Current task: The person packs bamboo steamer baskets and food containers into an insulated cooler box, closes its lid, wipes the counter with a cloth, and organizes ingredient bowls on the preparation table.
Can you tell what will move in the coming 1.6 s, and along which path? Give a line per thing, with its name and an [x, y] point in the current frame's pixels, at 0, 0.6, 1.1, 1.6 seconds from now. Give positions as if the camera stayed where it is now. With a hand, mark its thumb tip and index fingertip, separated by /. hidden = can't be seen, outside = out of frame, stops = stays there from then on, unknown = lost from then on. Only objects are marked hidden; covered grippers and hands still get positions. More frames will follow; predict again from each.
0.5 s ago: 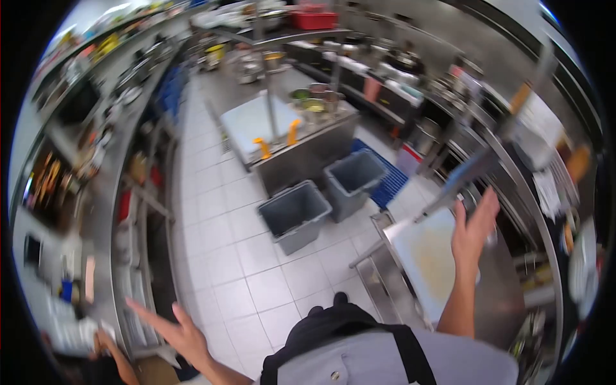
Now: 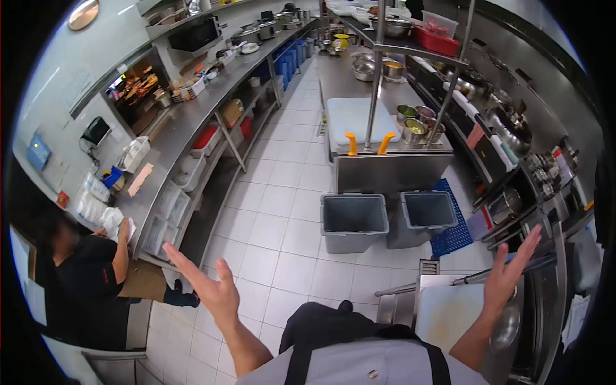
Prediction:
left hand: [221, 254]/[170, 241] [180, 257]/[116, 255] [161, 187]/[124, 182] [159, 175]/[135, 178]
right hand: [506, 244]/[536, 228] [486, 205]/[508, 191] [378, 139]/[408, 129] [255, 72]/[268, 53]

